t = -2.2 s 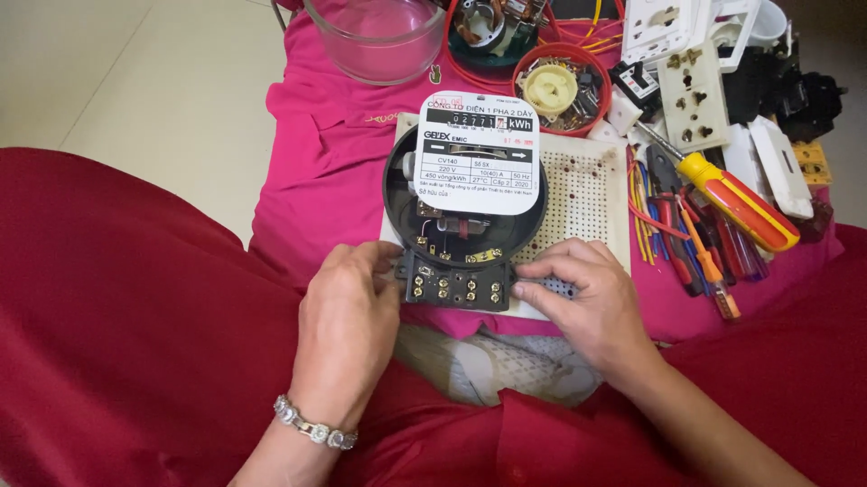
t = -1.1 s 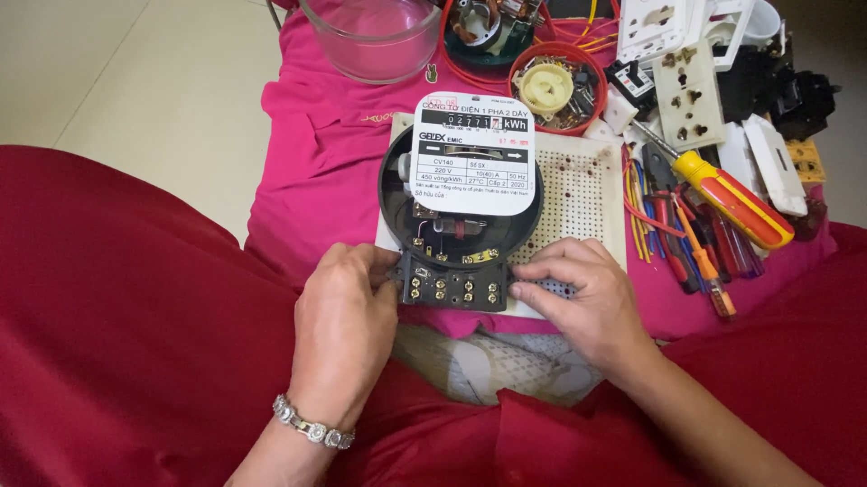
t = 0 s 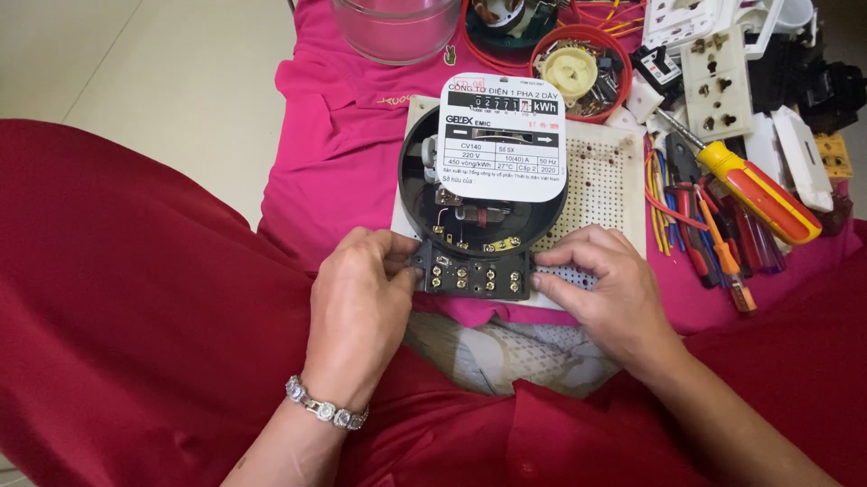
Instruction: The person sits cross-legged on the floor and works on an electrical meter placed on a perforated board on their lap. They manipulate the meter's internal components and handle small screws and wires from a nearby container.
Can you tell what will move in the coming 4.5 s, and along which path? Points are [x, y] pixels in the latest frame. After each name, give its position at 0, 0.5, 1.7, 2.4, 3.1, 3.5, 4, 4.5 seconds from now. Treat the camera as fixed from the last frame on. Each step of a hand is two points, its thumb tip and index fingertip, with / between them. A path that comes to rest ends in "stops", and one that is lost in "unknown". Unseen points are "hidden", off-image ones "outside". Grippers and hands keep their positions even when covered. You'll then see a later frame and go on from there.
round cream plastic cap: [569, 72] [569, 72] [569, 72] [569, 72] [564, 72] [581, 67] [607, 168] [608, 169]
left hand: [413, 281]/[416, 259] [413, 282]/[415, 256] [412, 280]/[415, 257] [408, 284]/[410, 234] [382, 143]/[387, 123] [390, 139]/[396, 129] [393, 137]/[403, 127] [397, 139]/[402, 132]
right hand: [535, 281]/[541, 263] [537, 282]/[541, 264] [533, 280]/[537, 265] [546, 283]/[548, 254] [595, 63]/[606, 73] [614, 60]/[618, 60] [636, 138]/[644, 142] [621, 97]/[605, 83]

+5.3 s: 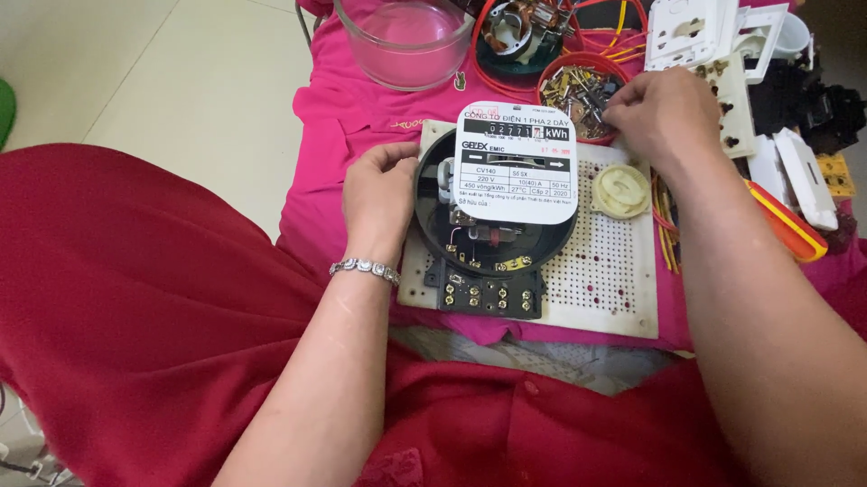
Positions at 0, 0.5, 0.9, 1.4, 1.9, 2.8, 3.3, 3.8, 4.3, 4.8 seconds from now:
small metal screw: hidden hidden hidden hidden hidden hidden hidden [635, 133] [673, 216] [664, 275]
left hand: [411, 161]/[417, 154] [413, 162]/[418, 153] [412, 161]/[417, 154] [413, 163]/[419, 154] [413, 161]/[420, 151] [412, 160]/[419, 153] [412, 161]/[421, 153] [384, 118]/[387, 111] [667, 272]/[692, 224] [677, 315]/[708, 291]
right hand: [615, 116]/[615, 113] [641, 103]/[629, 97] [626, 109]/[623, 101] [641, 104]/[625, 98] [622, 107]/[623, 103] [646, 107]/[619, 105] [614, 118]/[608, 116] [653, 131]/[647, 116] [695, 223]/[680, 198] [678, 272]/[649, 258]

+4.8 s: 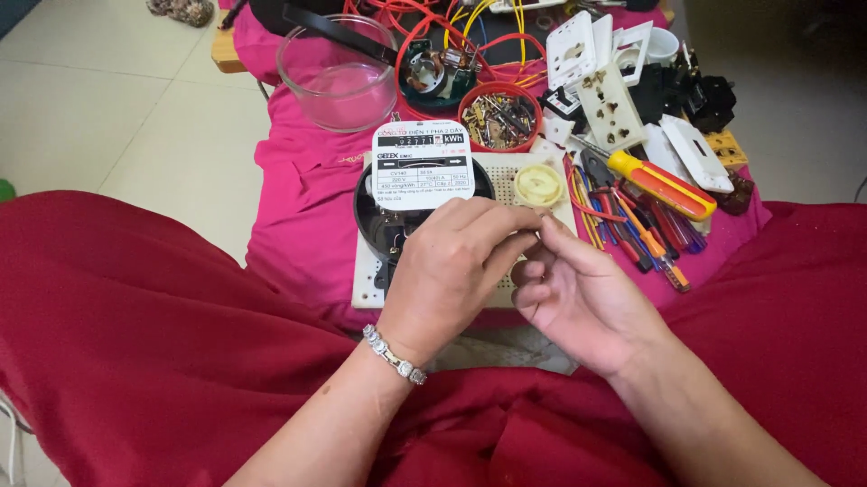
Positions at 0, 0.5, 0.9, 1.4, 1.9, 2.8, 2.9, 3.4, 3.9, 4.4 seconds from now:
small metal screw: [539, 230] [519, 238] [505, 247] [499, 246] [494, 236] [497, 257] [492, 254] [475, 261] stops
small metal screw: hidden hidden [317, 173] [331, 170] [332, 190] [323, 188] stops
left hand: [523, 245]/[535, 220] [307, 156]/[312, 136] [317, 176]/[304, 161] [324, 178]/[315, 158] [334, 191]/[323, 163] [332, 187]/[323, 182] stops
right hand: [546, 224]/[527, 219] [534, 229]/[520, 227] [511, 246]/[501, 226] [498, 256]/[492, 234] [504, 249]/[492, 223] [500, 257]/[499, 241] [499, 264]/[496, 249] [487, 270]/[478, 259] [481, 271]/[474, 263] [486, 274]/[479, 266]

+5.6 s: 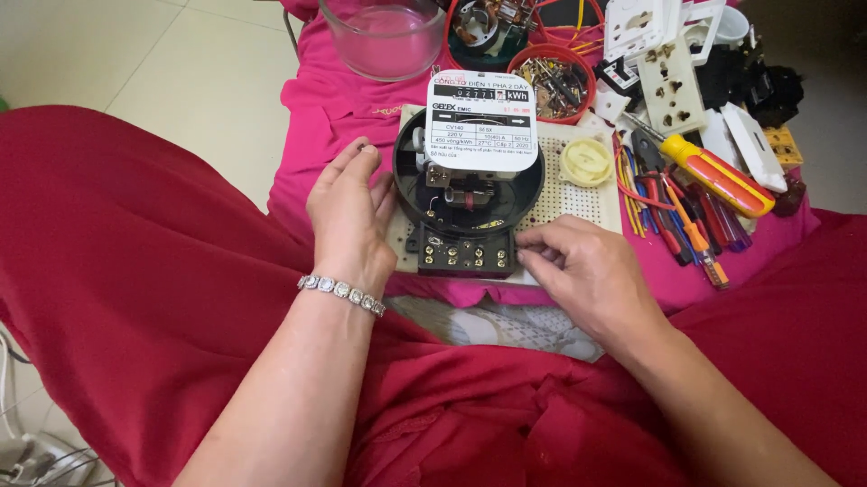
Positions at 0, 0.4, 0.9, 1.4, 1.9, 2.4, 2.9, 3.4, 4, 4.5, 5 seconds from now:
small metal screw: [518, 248] [519, 247] [518, 246] [540, 219] [541, 201] [544, 205] [537, 212] [539, 212] [542, 211] [575, 202] [568, 207]
left hand: [375, 144]/[363, 137] [372, 143]/[360, 137] [370, 143]/[361, 136] [364, 147]/[359, 139] [368, 153]/[383, 139] [368, 156]/[382, 139] [370, 159]/[386, 141] [373, 159]/[388, 142] [374, 160]/[392, 144] [356, 166]/[369, 149] [365, 174]/[378, 156]
right hand: [526, 259]/[517, 246] [523, 263]/[516, 245] [521, 259]/[517, 251] [553, 214]/[552, 216] [550, 195]/[547, 198] [552, 201]/[551, 205] [552, 212]/[539, 206] [554, 215]/[542, 215] [556, 218]/[546, 219] [594, 202]/[586, 201] [588, 205]/[579, 204]

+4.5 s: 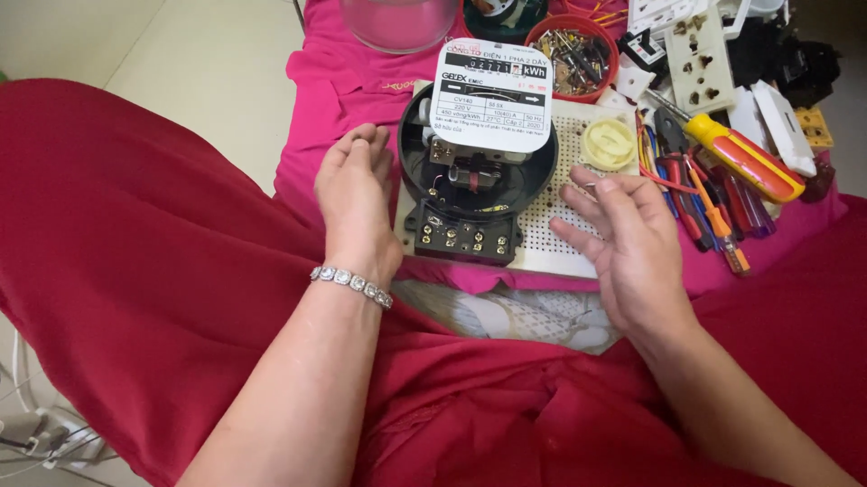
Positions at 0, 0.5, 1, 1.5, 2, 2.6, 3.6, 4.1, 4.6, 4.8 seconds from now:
small metal screw: [591, 185] [583, 190] [541, 217] [537, 220] [535, 220] [521, 229] stops
left hand: [360, 145]/[374, 126] [369, 153]/[384, 135] [376, 153]/[389, 135] [380, 154]/[394, 138] [377, 149]/[389, 138] stops
right hand: [611, 185]/[602, 184] [604, 189]/[594, 187] [560, 213]/[553, 218] [555, 215]/[548, 220] [544, 222]/[546, 217] [525, 233]/[526, 225] [519, 241]/[525, 224] [524, 244]/[527, 230] stops

